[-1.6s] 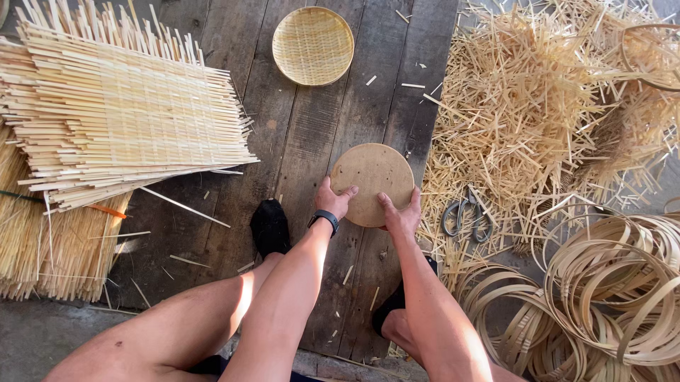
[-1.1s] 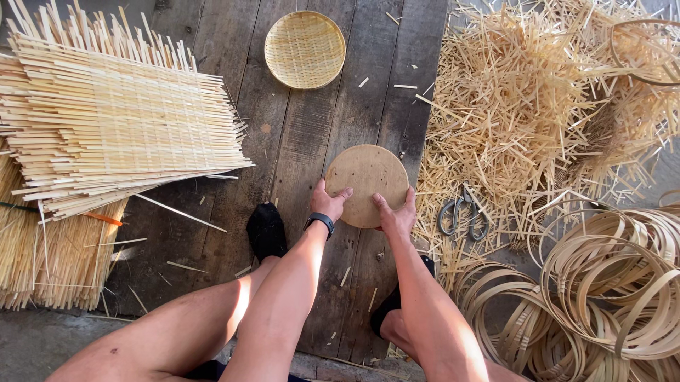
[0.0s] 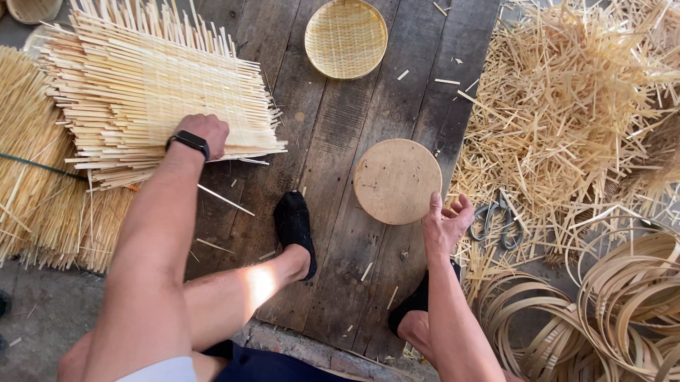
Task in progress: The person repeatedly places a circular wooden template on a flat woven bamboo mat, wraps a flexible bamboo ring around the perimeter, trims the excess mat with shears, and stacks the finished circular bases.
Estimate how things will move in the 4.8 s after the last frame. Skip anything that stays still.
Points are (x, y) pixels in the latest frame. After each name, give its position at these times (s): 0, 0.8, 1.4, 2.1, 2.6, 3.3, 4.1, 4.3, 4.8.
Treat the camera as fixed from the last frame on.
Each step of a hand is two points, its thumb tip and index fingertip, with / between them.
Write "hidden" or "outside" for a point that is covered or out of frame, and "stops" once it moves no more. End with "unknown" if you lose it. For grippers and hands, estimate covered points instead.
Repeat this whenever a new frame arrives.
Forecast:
woven bamboo mat: (181, 95) (414, 164) (397, 181) stops
bamboo ring: hidden hidden hidden hidden hidden hidden (433, 215) (435, 211) (402, 183)
left hand: (213, 135)/(214, 135) (396, 225)/(404, 216) (360, 181)/(349, 179) (355, 184)/(313, 166) (373, 225)/(369, 222) (388, 241)/(386, 243) (392, 147)/(399, 163) (379, 162)/(379, 178) (351, 161)/(353, 159)
right hand: (435, 194)/(463, 197) (524, 203)/(472, 194) (431, 207)/(438, 205) (430, 206)/(436, 205) (430, 203)/(434, 200) outside (531, 241)/(539, 214) (520, 196)/(496, 214) (453, 191)/(458, 186)

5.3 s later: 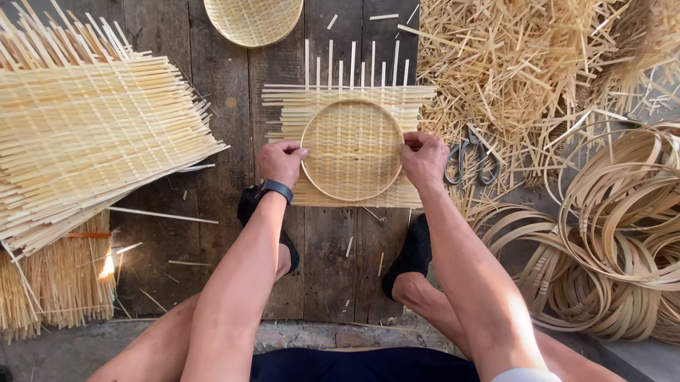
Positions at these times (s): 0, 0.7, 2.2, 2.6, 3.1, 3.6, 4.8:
round wooden template with handle: hidden hidden hidden hidden (373, 131) (338, 144) (351, 143)
woven bamboo mat: (350, 147) (350, 147) (359, 140) (352, 154) (373, 114) (339, 144) (351, 143)
bamboo ring: (352, 150) (352, 152) (357, 148) (352, 155) (372, 116) (338, 144) (350, 144)
metal shears: (471, 159) (471, 159) (471, 159) (471, 159) (471, 159) (445, 163) (499, 112)
left hand: (303, 148)/(298, 141) (304, 152)/(299, 149) (350, 102)/(351, 101) (349, 100)/(344, 111) (363, 133)/(351, 116) (327, 168)/(321, 151) (370, 162)/(339, 115)
right hand: (402, 148)/(404, 138) (401, 150)/(407, 144) (331, 191)/(332, 150) (369, 102)/(371, 123) (518, 136)/(530, 154) (438, 175)/(467, 161) (496, 118)/(495, 128)

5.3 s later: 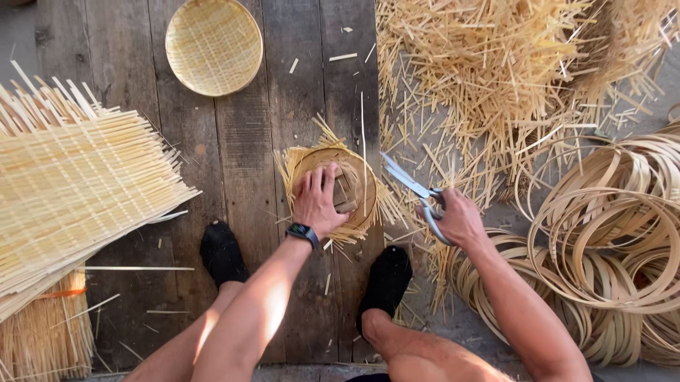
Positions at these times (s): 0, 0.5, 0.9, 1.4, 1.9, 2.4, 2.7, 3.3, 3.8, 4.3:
round wooden template with handle: (337, 188) (335, 189) (339, 193) (336, 191) (339, 197) (337, 200) (332, 196) (331, 195) (338, 196) (334, 201)
woven bamboo mat: (337, 188) (333, 189) (336, 194) (334, 194) (337, 197) (335, 201) (331, 197) (330, 195) (336, 197) (332, 202)
bamboo ring: (335, 188) (333, 189) (336, 194) (334, 194) (337, 197) (335, 201) (331, 197) (330, 195) (336, 197) (332, 202)
metal shears: (421, 193) (397, 174) (401, 171) (397, 176) (394, 170) (391, 174) (394, 183) (388, 172) stops
left hand: (353, 216)/(336, 160) (351, 208)/(331, 165) (347, 218)/(349, 173) (366, 199)/(333, 171) (356, 219)/(348, 181) (350, 229)/(361, 193) (350, 218)/(319, 170) (359, 205)/(305, 173) (351, 223)/(331, 166) (335, 231)/(341, 171)
right hand: (418, 209)/(443, 205) (411, 180)/(424, 173) (414, 176)/(427, 170) (406, 189)/(424, 171) (402, 180)/(421, 165) (408, 177)/(415, 168) (402, 196)/(412, 193) (408, 182)/(415, 165) (401, 180)/(415, 164) (403, 177)/(411, 167)

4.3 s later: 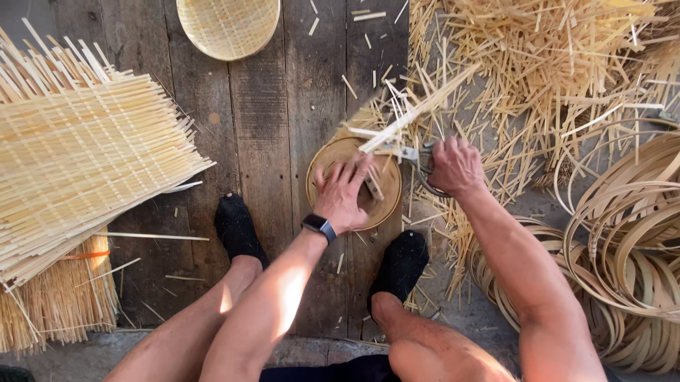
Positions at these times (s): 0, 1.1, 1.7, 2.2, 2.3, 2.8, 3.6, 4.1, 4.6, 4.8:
round wooden template with handle: (357, 183) (358, 185) (356, 185) (355, 188) (355, 188) (355, 188) (358, 178) (355, 176) (373, 181) (384, 188)
metal shears: (413, 155) (407, 153) (421, 151) (483, 135) stops
left hand: (356, 213)/(367, 150) (361, 219)/(381, 184) (364, 219)/(359, 159) (348, 142)/(343, 138) (350, 141)/(345, 139) (324, 167)/(319, 174) (334, 201)/(338, 198) (329, 193)/(331, 188) (329, 172)/(338, 156) (295, 161)/(315, 177)
right hand: (435, 158)/(446, 148) (422, 167)/(438, 145) (439, 160)/(452, 162) (406, 175)/(410, 160) (393, 171)/(397, 166) (400, 188)/(413, 173) (402, 195)/(400, 197) (407, 186)/(423, 170) (359, 194)/(405, 168) (396, 201)/(408, 179)

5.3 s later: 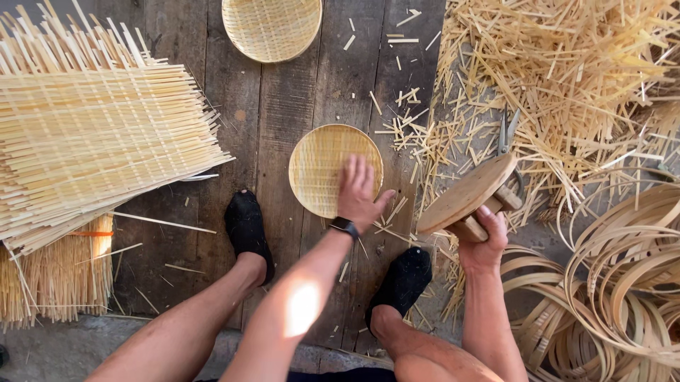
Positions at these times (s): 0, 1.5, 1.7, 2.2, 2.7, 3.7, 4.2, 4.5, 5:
round wooden template with handle: (469, 195) (397, 193) (370, 180) (357, 170) (357, 170) hidden hidden hidden hidden
woven bamboo mat: (335, 171) outside stops
bamboo ring: (335, 171) outside stops
woven bamboo mat: (106, 127) (106, 127) (106, 127) (71, 114) (66, 112) (376, 175) (367, 174) (375, 179) (375, 179)
left hand: (387, 191)/(366, 165) (354, 153)/(365, 155) (333, 158)/(334, 151) (114, 174)/(96, 149) (103, 168)/(95, 164) (335, 198)/(316, 175) (310, 174)/(307, 167) (291, 163)/(267, 151) (265, 145)/(246, 131)
right hand: (485, 212)/(482, 197) (453, 193)/(431, 181) (420, 183)/(412, 174) (415, 198)/(406, 200) (419, 200)/(409, 199) (410, 189)/(415, 177) (413, 187)/(422, 175) (585, 250)/(615, 258) (667, 343)/(665, 352)

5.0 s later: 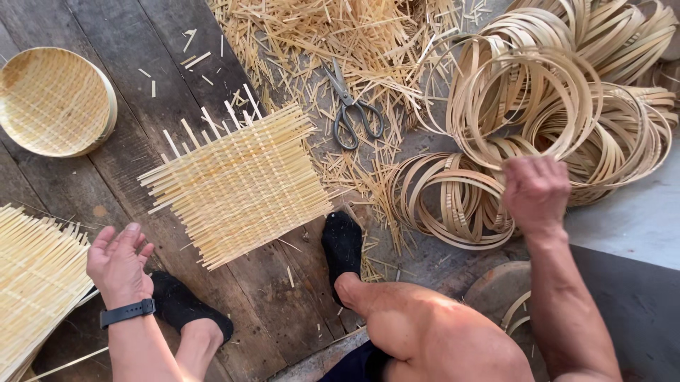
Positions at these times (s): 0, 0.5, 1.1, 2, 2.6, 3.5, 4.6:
bamboo ring: (526, 108) (647, 73) outside (254, 188) (249, 195) (253, 191) (253, 185)
left hand: (136, 228)/(113, 228) (162, 217)/(145, 207) (197, 216)/(191, 206) (157, 194)/(185, 196) (197, 210)/(192, 206) (209, 209)/(203, 208) (221, 149)/(224, 144)
right hand: (506, 159)/(511, 166) (658, 118)/(654, 127) outside (327, 150)/(310, 132) (299, 174)/(299, 163) (293, 169)/(294, 158) (256, 227)/(230, 201)

